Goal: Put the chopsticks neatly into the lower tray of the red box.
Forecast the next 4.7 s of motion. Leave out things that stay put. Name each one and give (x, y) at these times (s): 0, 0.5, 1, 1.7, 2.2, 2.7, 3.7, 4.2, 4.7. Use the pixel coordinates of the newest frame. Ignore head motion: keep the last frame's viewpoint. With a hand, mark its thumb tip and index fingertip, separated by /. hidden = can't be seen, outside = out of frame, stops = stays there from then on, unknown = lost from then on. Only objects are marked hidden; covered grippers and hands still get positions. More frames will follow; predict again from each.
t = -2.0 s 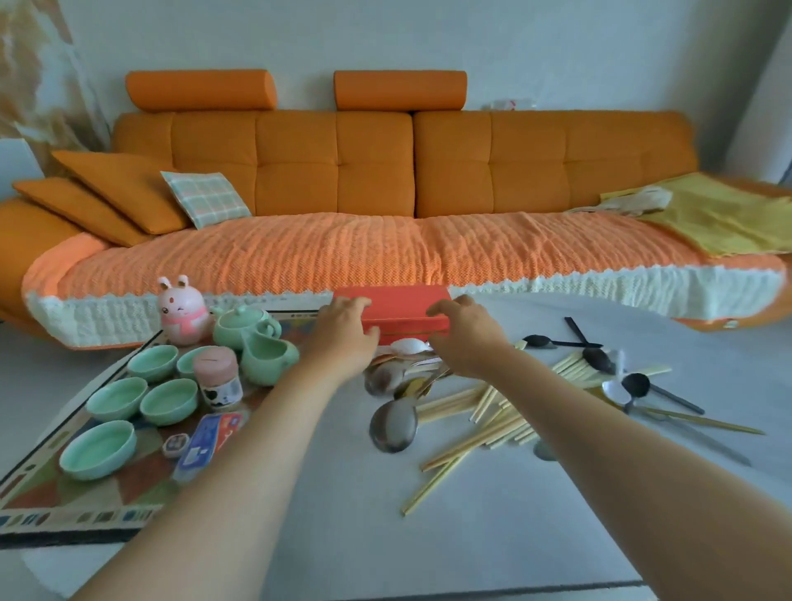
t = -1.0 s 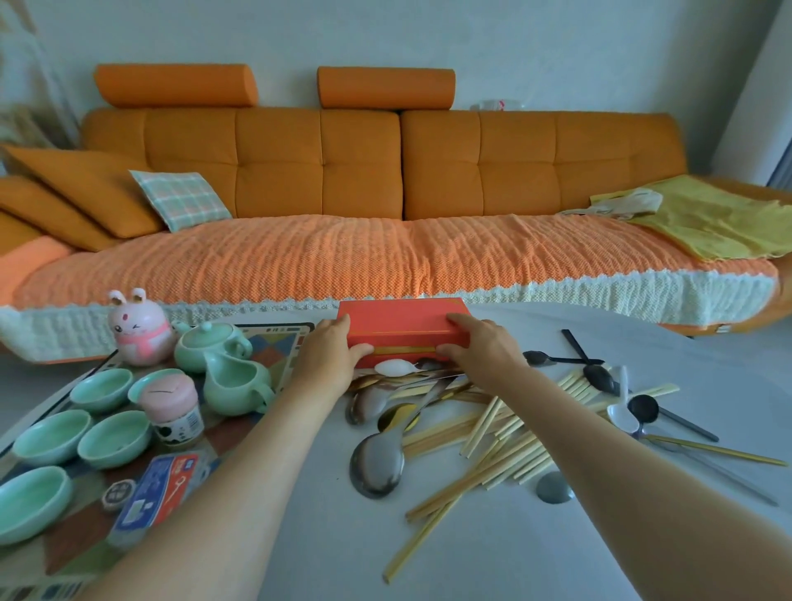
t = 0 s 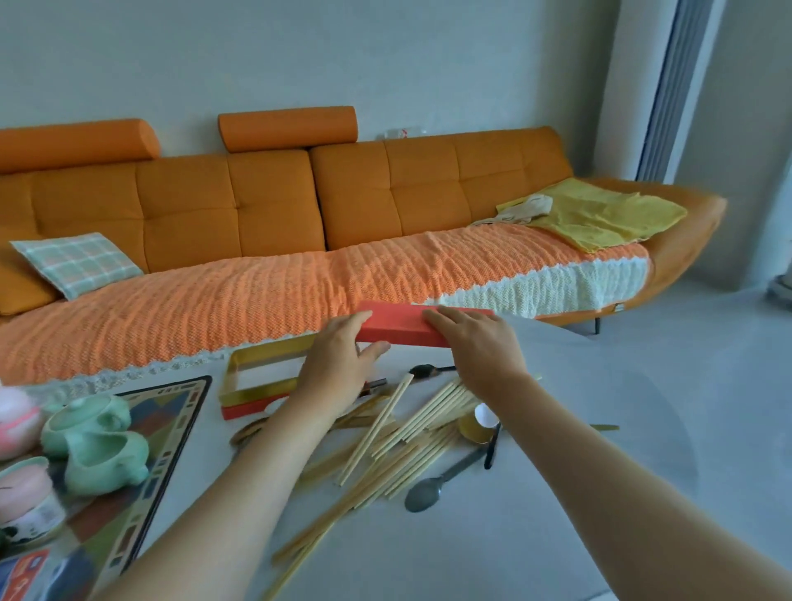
red box lid: (421, 323) (541, 332) (511, 334) (508, 344) stops
pair of wooden chopsticks: hidden hidden hidden hidden hidden (356, 443) (289, 389) hidden hidden
left hand: (386, 337)/(368, 304) (483, 337)/(472, 316) (464, 365)/(457, 369) (318, 372)/(322, 357) (305, 395)/(316, 385) (353, 446)/(345, 434) (240, 397)/(246, 375) (272, 413)/(275, 389) (362, 418)/(366, 413)
right hand: (455, 343)/(429, 312) (563, 346)/(544, 334) (504, 351)/(503, 342) (372, 374)/(338, 352) (359, 388)/(331, 386) (373, 433)/(347, 434) (344, 369)/(324, 369) (326, 400)/(304, 401) (421, 400)/(391, 410)

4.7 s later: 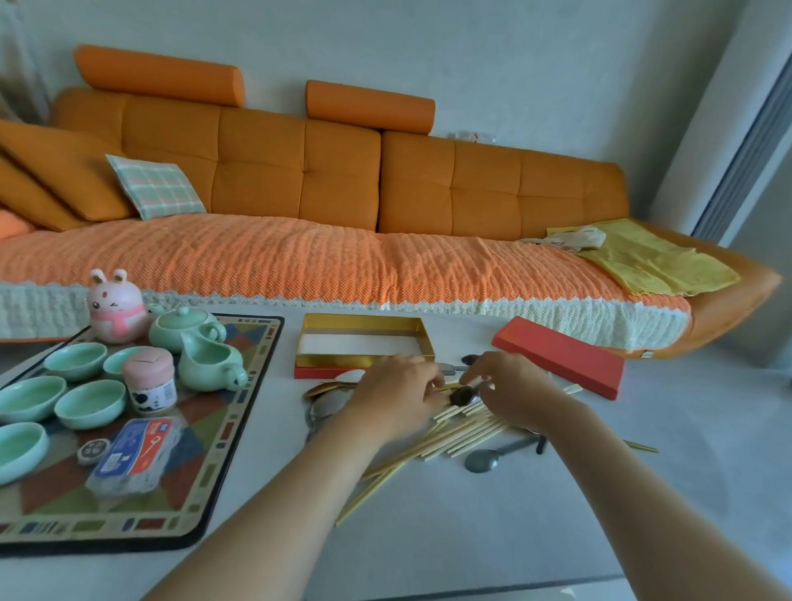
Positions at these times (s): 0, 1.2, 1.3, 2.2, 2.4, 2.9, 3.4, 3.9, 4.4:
pair of wooden chopsticks: hidden hidden hidden hidden (423, 410) (418, 409) (417, 379) (388, 331) (365, 352)
left hand: (443, 383)/(442, 380) (346, 341)/(349, 320) (358, 353)/(362, 335) (406, 393)/(407, 394) (413, 417)/(412, 405) (416, 409)/(416, 402) (410, 374)/(415, 375) (349, 322)/(357, 313) (354, 351)/(352, 338)
right hand: (489, 382)/(458, 384) (432, 341)/(407, 333) (424, 344)/(398, 336) (435, 392)/(413, 400) (430, 409)/(414, 398) (426, 404)/(421, 402) (443, 369)/(431, 377) (440, 327)/(424, 325) (396, 336)/(384, 344)

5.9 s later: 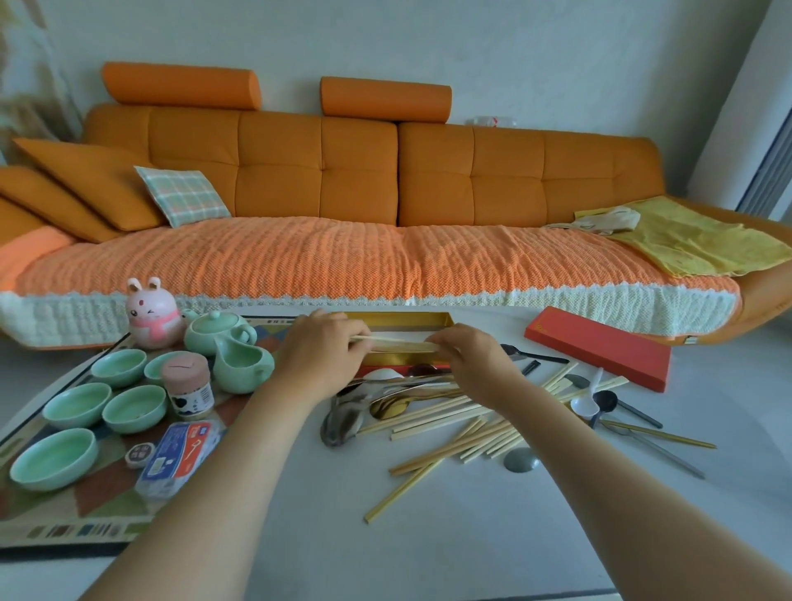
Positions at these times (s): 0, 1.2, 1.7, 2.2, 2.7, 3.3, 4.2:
pair of wooden chopsticks: (417, 414) (417, 414) (433, 399) (423, 351) (402, 346) hidden hidden
pair of wooden chopsticks: hidden hidden hidden (446, 416) (446, 416) (446, 416) (432, 387)
left hand: (371, 333)/(368, 336) (414, 391)/(415, 401) (427, 398)/(428, 393) (389, 340)/(394, 351) (383, 354)/(386, 341) (403, 355)/(408, 348) (424, 387)/(420, 394)
right hand: (445, 344)/(427, 344) (450, 389)/(430, 396) (448, 387)/(439, 393) (469, 349)/(450, 352) (436, 328)/(422, 330) (440, 349)/(419, 352) (443, 388)/(433, 391)

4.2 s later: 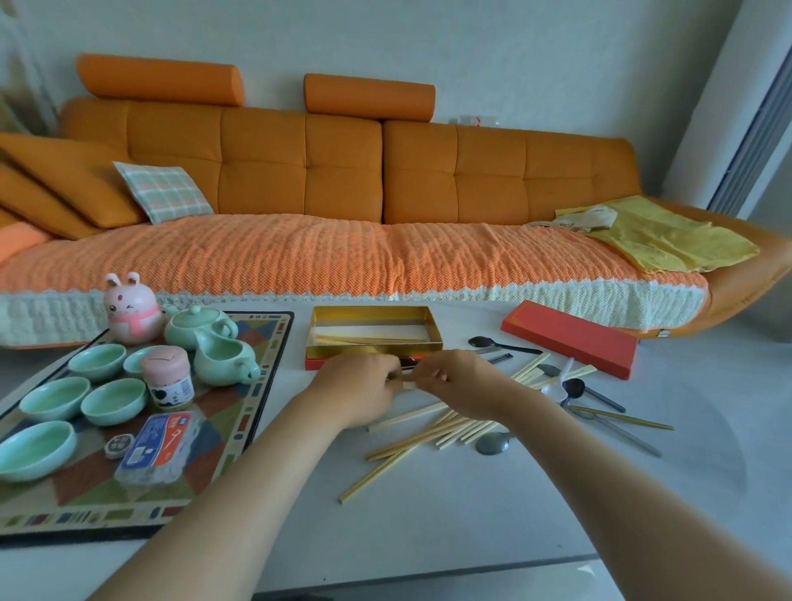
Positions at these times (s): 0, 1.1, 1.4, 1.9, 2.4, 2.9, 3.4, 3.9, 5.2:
pair of wooden chopsticks: (408, 377) (377, 341) (383, 340) hidden hidden hidden hidden hidden hidden
pair of wooden chopsticks: (423, 411) (423, 411) (423, 411) (423, 406) (404, 364) (385, 334) hidden hidden hidden
pair of darker wooden chopsticks: (424, 435) (424, 435) (424, 435) (424, 435) (424, 435) (424, 435) (424, 435) (424, 435) (403, 370)
left hand: (401, 375)/(397, 383) (360, 351)/(358, 335) (373, 344)/(372, 323) (422, 397)/(411, 398) (386, 357)/(390, 361) (344, 338)/(352, 318) (361, 347)/(359, 335) (363, 347)/(361, 342) (381, 367)/(383, 369)
right hand: (419, 377)/(410, 380) (413, 332)/(394, 334) (418, 341)/(396, 336) (437, 403)/(421, 400) (429, 362)/(418, 363) (436, 323)/(421, 322) (402, 346)/(392, 360) (388, 352)/(398, 366) (433, 368)/(421, 373)

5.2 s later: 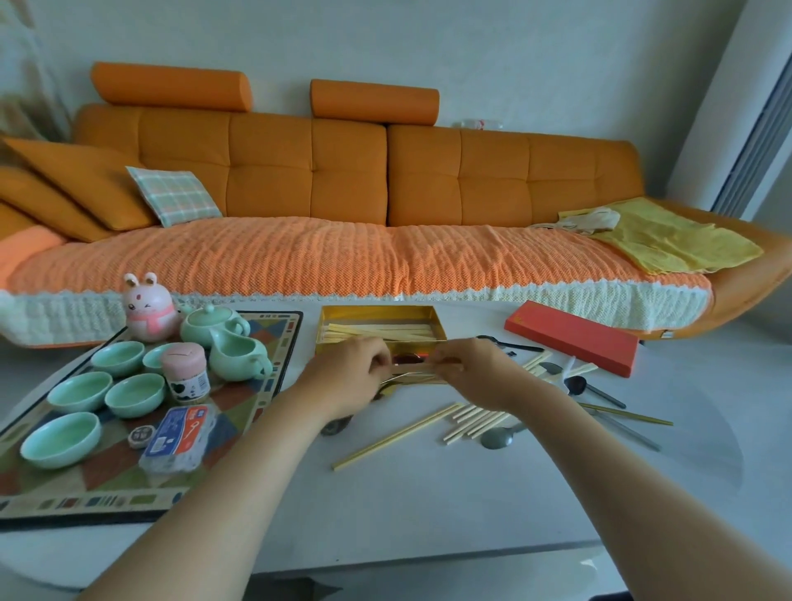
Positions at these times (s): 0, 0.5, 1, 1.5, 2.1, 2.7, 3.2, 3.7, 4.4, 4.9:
pair of darker wooden chopsticks: (410, 367) (386, 335) hidden hidden hidden hidden hidden hidden hidden hidden
pair of yellowish wooden chopsticks: (398, 435) (398, 435) (398, 435) (398, 435) (403, 451) (425, 395) (387, 333) hidden hidden hidden
pair of wooden chopsticks: hidden hidden hidden hidden hidden hidden hidden hidden (488, 392) (444, 382)
left hand: (389, 363)/(391, 365) (360, 344)/(361, 318) (370, 351)/(367, 332) (425, 385)/(427, 384) (423, 414)/(423, 414) (411, 391)/(422, 390) (374, 349)/(369, 316) (383, 351)/(381, 329) (483, 406)/(485, 378) (451, 382)/(448, 363)
right hand: (439, 364)/(426, 369) (435, 329)/(413, 324) (408, 351)/(393, 363) (451, 384)/(424, 385) (435, 404)/(426, 404) (444, 383)/(431, 387) (431, 327)/(415, 327) (417, 348)/(393, 344) (511, 386)/(482, 381) (452, 384)/(439, 356)

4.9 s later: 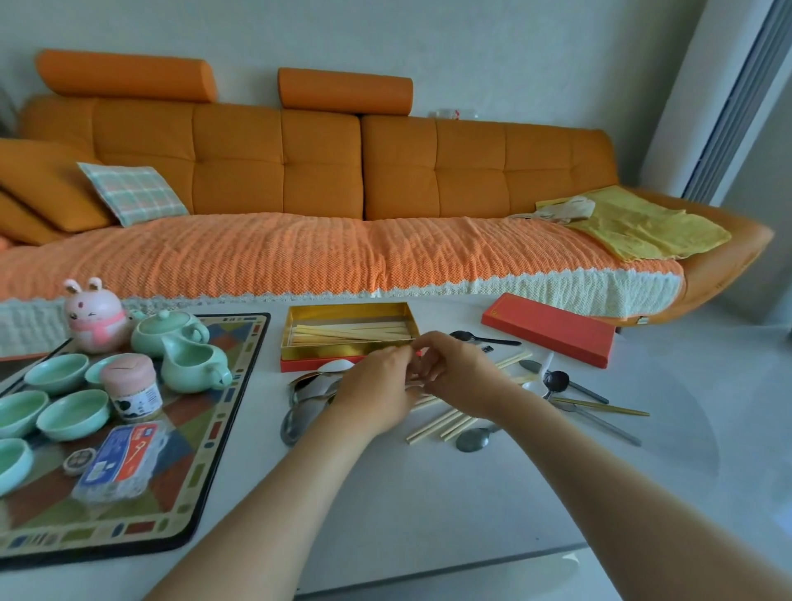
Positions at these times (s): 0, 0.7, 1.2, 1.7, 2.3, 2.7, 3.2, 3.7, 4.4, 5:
pair of wooden chopsticks: (417, 383) (412, 371) (350, 331) hidden hidden hidden hidden hidden hidden hidden
pair of wooden chopsticks: hidden (432, 398) (432, 398) (432, 398) (432, 398) (429, 394) (367, 330) (348, 335) hidden hidden
pair of wooden chopsticks: hidden hidden hidden hidden hidden hidden (474, 374) (474, 374) (474, 374) (441, 388)
left hand: (424, 383)/(420, 363) (401, 362)/(409, 361) (302, 331)/(308, 317) (332, 352)/(334, 334) (413, 389)/(410, 385) (408, 393)/(412, 393) (327, 323)/(333, 323) (337, 352)/(332, 334) (387, 344)/(390, 327) (440, 386)/(442, 381)
right hand: (426, 385)/(411, 356) (427, 367)/(415, 368) (405, 325)/(390, 325) (392, 344)/(371, 355) (434, 372)/(409, 382) (439, 393)/(420, 389) (411, 329)/(394, 327) (394, 324)/(371, 315) (433, 334)/(416, 346) (452, 382)/(438, 384)

